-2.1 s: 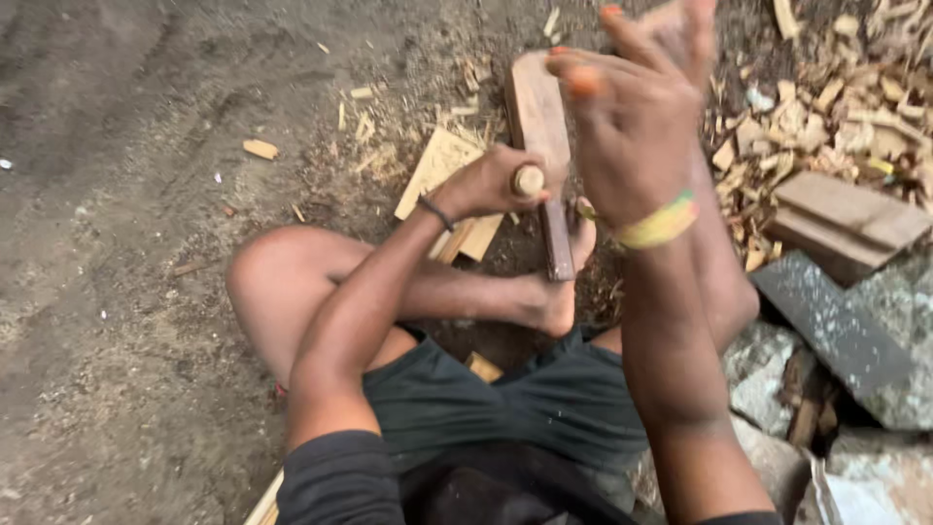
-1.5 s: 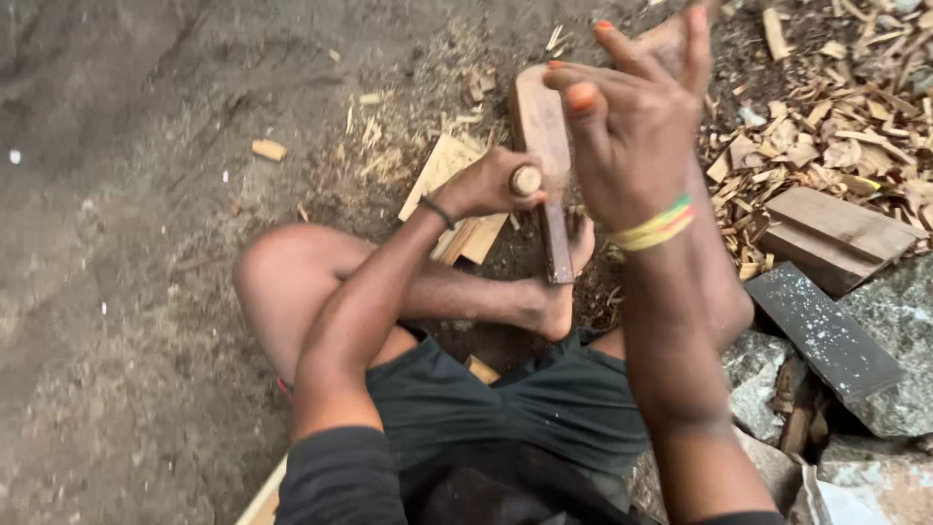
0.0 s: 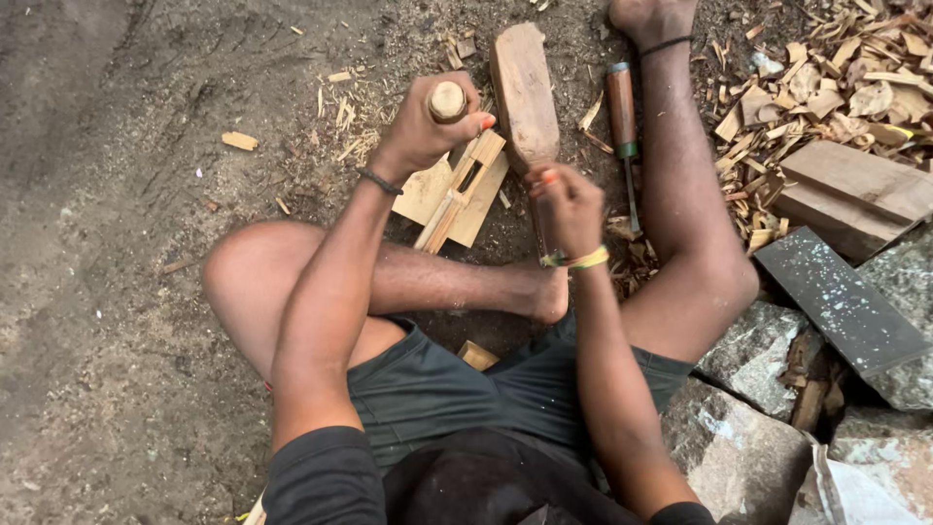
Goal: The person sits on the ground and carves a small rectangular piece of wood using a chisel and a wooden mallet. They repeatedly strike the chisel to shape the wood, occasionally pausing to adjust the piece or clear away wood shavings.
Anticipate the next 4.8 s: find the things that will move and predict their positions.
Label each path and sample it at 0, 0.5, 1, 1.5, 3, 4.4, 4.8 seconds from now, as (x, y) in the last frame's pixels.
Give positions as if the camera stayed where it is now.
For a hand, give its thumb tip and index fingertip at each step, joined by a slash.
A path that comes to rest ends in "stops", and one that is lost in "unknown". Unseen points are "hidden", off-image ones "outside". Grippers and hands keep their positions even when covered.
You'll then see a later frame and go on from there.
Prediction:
wide-blade chisel with round wooden handle: (449, 106) (485, 126) (502, 156) hidden hidden (482, 163) (380, 58)
left hand: (493, 117)/(470, 121) (520, 150)/(504, 145) (528, 174)/(514, 165) (518, 192)/(523, 160) (519, 194)/(518, 173) (518, 167)/(508, 169) (408, 30)/(405, 37)
right hand: (547, 171)/(534, 172) (567, 163)/(562, 157) (623, 113)/(616, 113) (424, 129)/(467, 137) (426, 132)/(461, 125) (580, 134)/(543, 138) (622, 164)/(610, 166)

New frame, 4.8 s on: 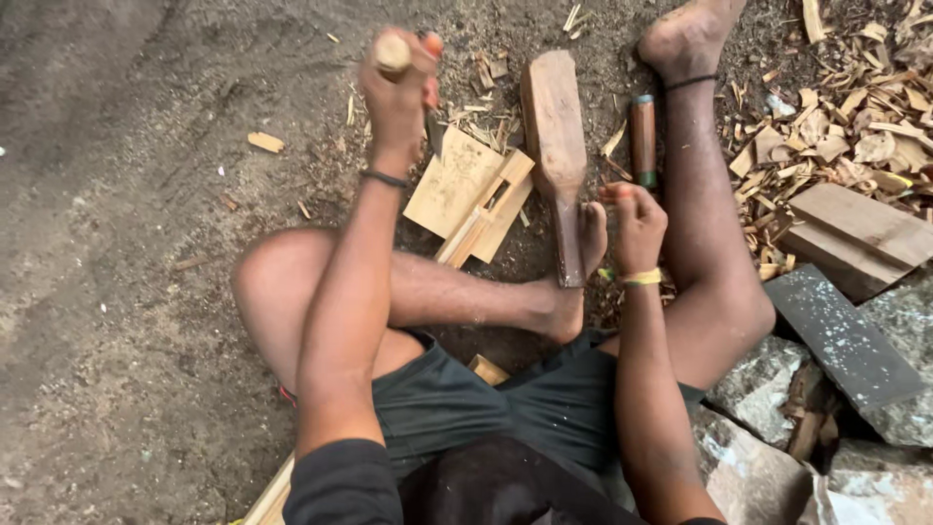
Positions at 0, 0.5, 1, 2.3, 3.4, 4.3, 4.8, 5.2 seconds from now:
wide-blade chisel with round wooden handle: (398, 66) (471, 143) (473, 150) (423, 153) (499, 189) (492, 169) (464, 165) (458, 172)
left hand: (428, 41)/(424, 48) (506, 114)/(486, 75) (505, 139)/(482, 95) (469, 142)/(439, 128) (531, 187)/(510, 181) (528, 176)/(517, 170) (498, 165)/(483, 174) (498, 162)/(483, 171)
right hand: (624, 187)/(611, 188) (611, 170)/(652, 147) (613, 179)/(646, 164) (518, 241)/(518, 235) (565, 215)/(565, 210) (566, 220)/(575, 212) (564, 218)/(566, 208) (551, 217)/(553, 208)

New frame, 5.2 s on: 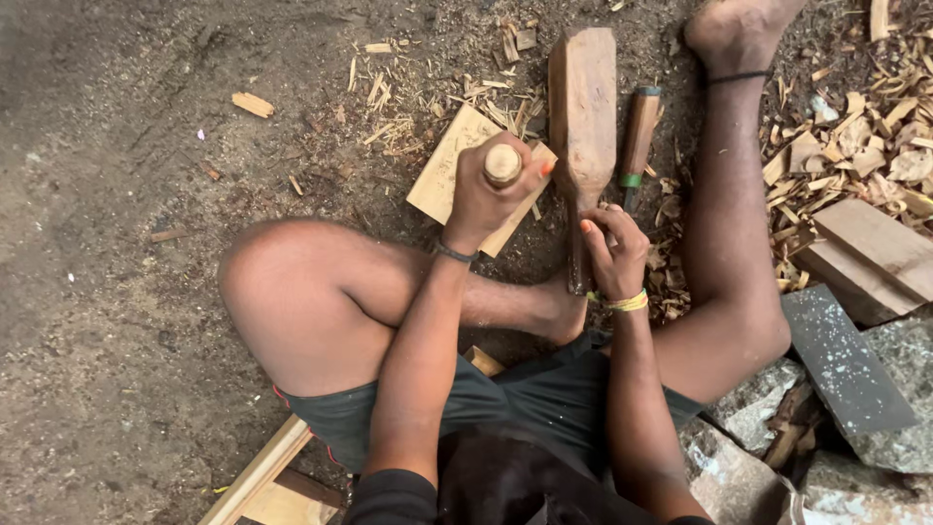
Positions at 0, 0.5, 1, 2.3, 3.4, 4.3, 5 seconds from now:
wide-blade chisel with round wooden handle: (501, 166) (504, 163) (510, 170) hidden hidden hidden (595, 181)
left hand: (546, 162)/(528, 169) (552, 160)/(531, 170) (555, 170)/(539, 176) (544, 186)/(537, 176) (562, 197)/(556, 181) (570, 219)/(563, 194) (637, 225)/(639, 214)
right hand: (587, 222)/(589, 211) (586, 227)/(589, 217) (607, 211)/(608, 200) (425, 151)/(512, 170) (461, 170)/(536, 187) (501, 207)/(520, 209) (677, 345)/(637, 298)

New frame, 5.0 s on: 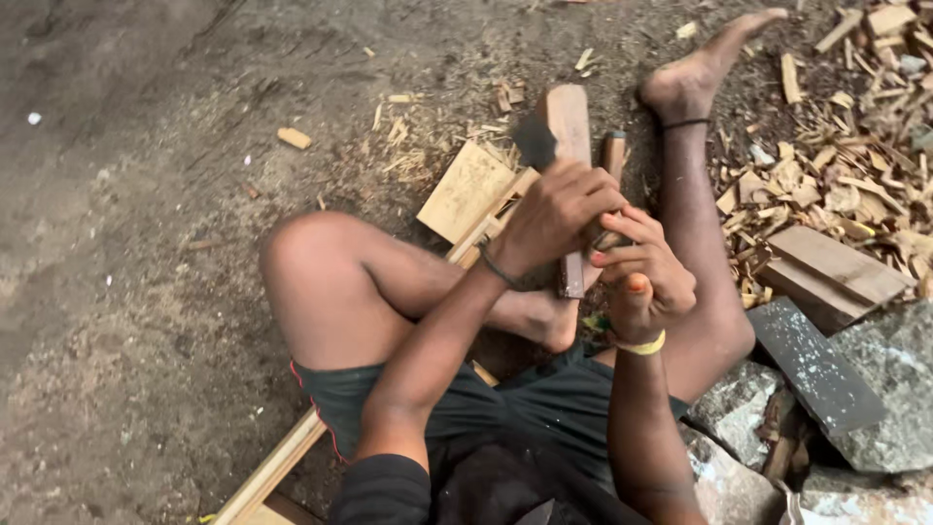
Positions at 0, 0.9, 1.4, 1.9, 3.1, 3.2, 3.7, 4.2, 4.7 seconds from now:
wide-blade chisel with round wooden handle: (569, 190) (407, 185) (436, 199) (627, 283) (460, 203) (468, 203) (452, 206) (473, 205) (480, 211)
left hand: (605, 223)/(605, 211) (431, 154)/(418, 163) (460, 175)/(442, 182) (651, 284)/(640, 266) (499, 188)/(485, 195) (507, 192)/(490, 197) (485, 189)/(474, 198) (505, 192)/(495, 200) (514, 199)/(500, 205)
right hand: (644, 282)/(611, 271) (495, 229)/(490, 202) (531, 200)/(520, 188) (563, 260)/(576, 227) (520, 204)/(507, 194) (522, 197)/(511, 190) (585, 219)/(579, 209) (577, 235)/(576, 228) (577, 232)/(577, 224)

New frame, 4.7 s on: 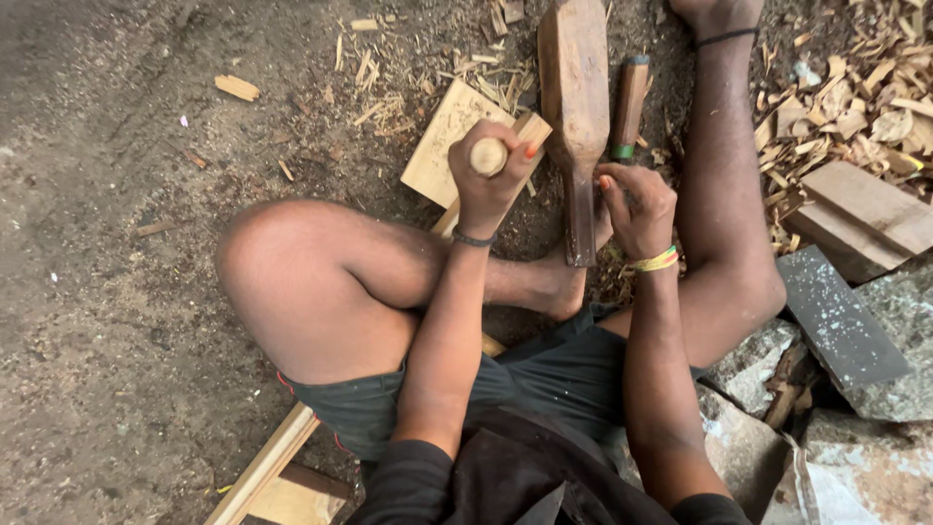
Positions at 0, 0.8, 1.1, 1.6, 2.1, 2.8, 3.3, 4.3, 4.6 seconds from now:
wide-blade chisel with round wooden handle: (488, 157) (555, 163) (579, 165) (589, 164) (538, 173) (597, 154) (591, 167) (577, 193) (561, 184)
left hand: (530, 144)/(512, 149) (572, 166)/(549, 139) (620, 165)/(595, 148) (620, 170)/(600, 149) (609, 172)/(594, 148) (626, 167)/(613, 146) (590, 209)/(585, 193) (656, 216)/(646, 213) (651, 191)/(636, 187)
right hand: (602, 177)/(602, 167) (419, 150)/(475, 140) (603, 99)/(573, 105) (530, 105)/(531, 106) (505, 154)/(497, 128) (572, 145)/(594, 104) (539, 146)/(551, 126) (614, 183)/(614, 203) (563, 163)/(578, 178)

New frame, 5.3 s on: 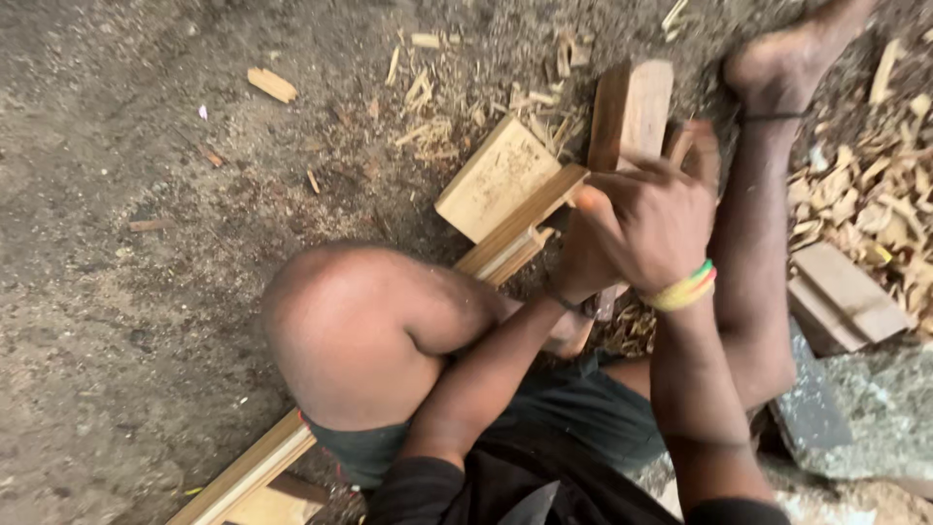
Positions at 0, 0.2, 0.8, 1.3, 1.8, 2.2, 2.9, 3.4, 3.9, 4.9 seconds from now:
wide-blade chisel with round wooden handle: (606, 229) (613, 231) (633, 239) (605, 216) (598, 224) (588, 212) (644, 242) (626, 237) (636, 243) (658, 258)
left hand: (665, 234)/(645, 222) (663, 242)/(642, 226) (665, 242)/(645, 220) (691, 261)/(685, 247) (695, 257)/(681, 235) (681, 228)/(663, 208) (682, 242)/(659, 229) (657, 225)/(653, 210) (657, 229)/(653, 201) (695, 265)/(676, 248)
right hand: (581, 198)/(583, 191) (601, 222)/(595, 213) (613, 230)/(596, 214) (672, 275)/(642, 242) (692, 245)/(677, 268) (631, 195)/(638, 203) (647, 219)/(608, 192) (651, 254)/(610, 214) (596, 203)/(609, 175) (760, 256)/(689, 182)

